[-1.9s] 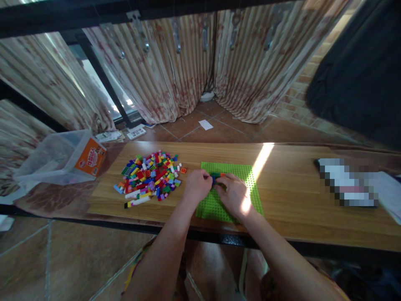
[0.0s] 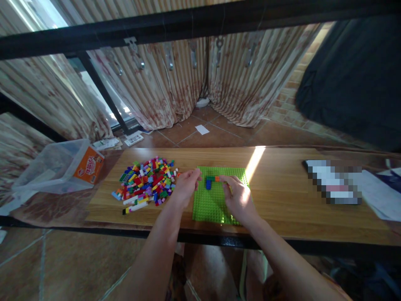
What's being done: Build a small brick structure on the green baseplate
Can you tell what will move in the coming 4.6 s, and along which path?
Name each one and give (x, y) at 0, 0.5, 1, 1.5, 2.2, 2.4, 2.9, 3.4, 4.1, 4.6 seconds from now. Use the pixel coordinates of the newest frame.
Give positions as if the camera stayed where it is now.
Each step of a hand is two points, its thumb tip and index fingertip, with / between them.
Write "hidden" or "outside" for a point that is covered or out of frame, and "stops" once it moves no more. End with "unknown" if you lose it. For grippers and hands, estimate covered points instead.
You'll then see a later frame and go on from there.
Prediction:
dark green brick: hidden (202, 187) (201, 190) (200, 193) (199, 196) (200, 195) (203, 196) (207, 197) (205, 192) (205, 191)
left hand: (199, 170)/(203, 176) (203, 164)/(216, 171) (203, 174)/(205, 175) (201, 193)/(207, 192) (204, 192)/(207, 192) (203, 191)/(208, 192) (204, 192)/(207, 191) (204, 191)/(207, 194) (204, 186)/(205, 193) (204, 186)/(206, 192)
right hand: (224, 185)/(217, 178) (209, 192)/(208, 181) (223, 183)/(222, 180) (209, 192)/(206, 189) (212, 191)/(208, 187) (212, 191)/(208, 187) (213, 191)/(209, 184) (212, 191)/(210, 184) (212, 185)/(213, 180) (211, 186)/(212, 181)

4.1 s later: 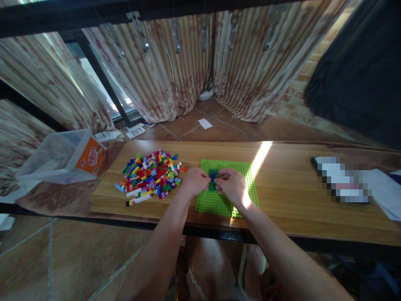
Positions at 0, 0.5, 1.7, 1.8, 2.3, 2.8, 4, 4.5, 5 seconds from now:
white and multicolored brick cluster: hidden hidden hidden hidden hidden hidden (143, 196) (163, 176) (190, 175)
left hand: (208, 180)/(209, 187) (207, 180)/(210, 186) (206, 191)/(209, 196) (206, 191)/(209, 196) (206, 190)/(208, 193) (161, 175)/(165, 178) (137, 196)/(137, 198) (158, 178)/(156, 180) (181, 167)/(189, 173)
right hand: (216, 180)/(217, 175) (215, 180)/(216, 175) (215, 189)/(215, 184) (215, 190)/(215, 184) (215, 189)/(215, 185) (229, 186)/(231, 184) (219, 191)/(220, 191) (207, 185)/(208, 180) (190, 176)/(190, 178)

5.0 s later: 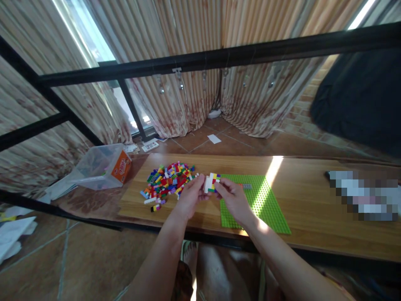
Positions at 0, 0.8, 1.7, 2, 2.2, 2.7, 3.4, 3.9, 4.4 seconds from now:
left hand: (204, 175)/(210, 182) (184, 174)/(191, 179) unknown
right hand: (214, 183)/(212, 185) (187, 173)/(187, 179) (183, 172)/(188, 177) (180, 166)/(182, 173) (179, 168)/(180, 171) (181, 169)/(182, 176) (180, 176)/(181, 178) (160, 171)/(158, 172) (152, 184)/(150, 184)

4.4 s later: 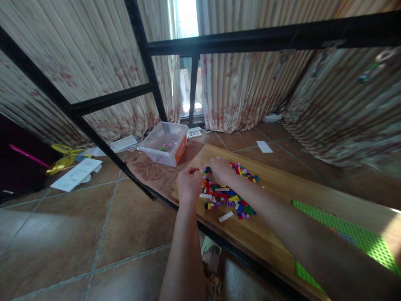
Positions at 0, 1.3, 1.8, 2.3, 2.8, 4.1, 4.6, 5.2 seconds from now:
gray brick: hidden (391, 246) (366, 236) (350, 235) (334, 234) (345, 250) (344, 255) (338, 254)
green brick: hidden outside outside (344, 255) (339, 253) hidden hidden hidden
blue brick: hidden (352, 225) (348, 222) (313, 208) (323, 221) (312, 212) (310, 221) hidden
left hand: (196, 173)/(200, 171) (363, 229)/(364, 231) (351, 210)/(358, 219) (336, 216)/(331, 221) (328, 204)/(340, 220) (337, 219)/(334, 223) (327, 230)/(325, 234) (324, 244)/(314, 237)
right hand: (208, 175)/(205, 174) outside/(395, 232) outside (348, 259)/(335, 245) (341, 256)/(332, 247) (349, 258)/(336, 249) (344, 259)/(333, 249) (337, 254)/(330, 252)

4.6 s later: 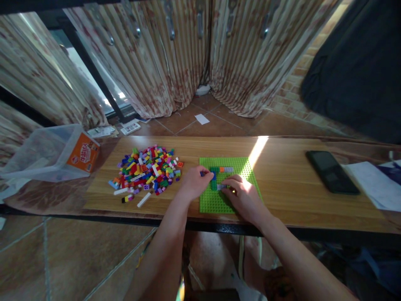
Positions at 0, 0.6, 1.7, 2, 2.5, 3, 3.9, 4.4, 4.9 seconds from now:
green brick: hidden hidden (241, 180) (239, 180) (231, 186) stops
blue brick: (203, 173) hidden (205, 176) (207, 171) (207, 173) (215, 178) (212, 171) (210, 167) (229, 173)
left hand: (213, 174)/(212, 178) (217, 184)/(211, 183) (215, 178)/(210, 180) (209, 161)/(213, 166) (218, 172)/(218, 179) (223, 180)/(222, 182) (224, 183)/(224, 187) (210, 152)/(216, 160) (228, 157)/(237, 167)
right hand: (224, 188)/(220, 185) (222, 187)/(219, 188) (244, 179)/(241, 177) (240, 183)/(239, 179) (234, 188)/(230, 186) (232, 189)/(228, 187) (231, 189)/(228, 187) (243, 173)/(240, 171) (231, 178)/(226, 171)

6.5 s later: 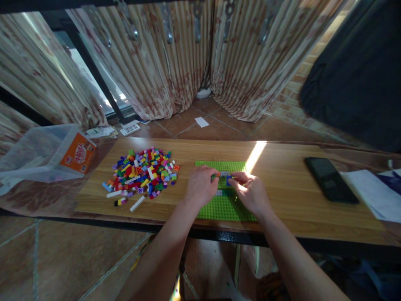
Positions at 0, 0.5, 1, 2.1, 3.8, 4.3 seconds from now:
left hand: (217, 179)/(220, 176) (224, 184)/(224, 182) (225, 183)/(224, 181) (227, 184)/(229, 186) (162, 163)/(166, 159) (172, 171)/(176, 167)

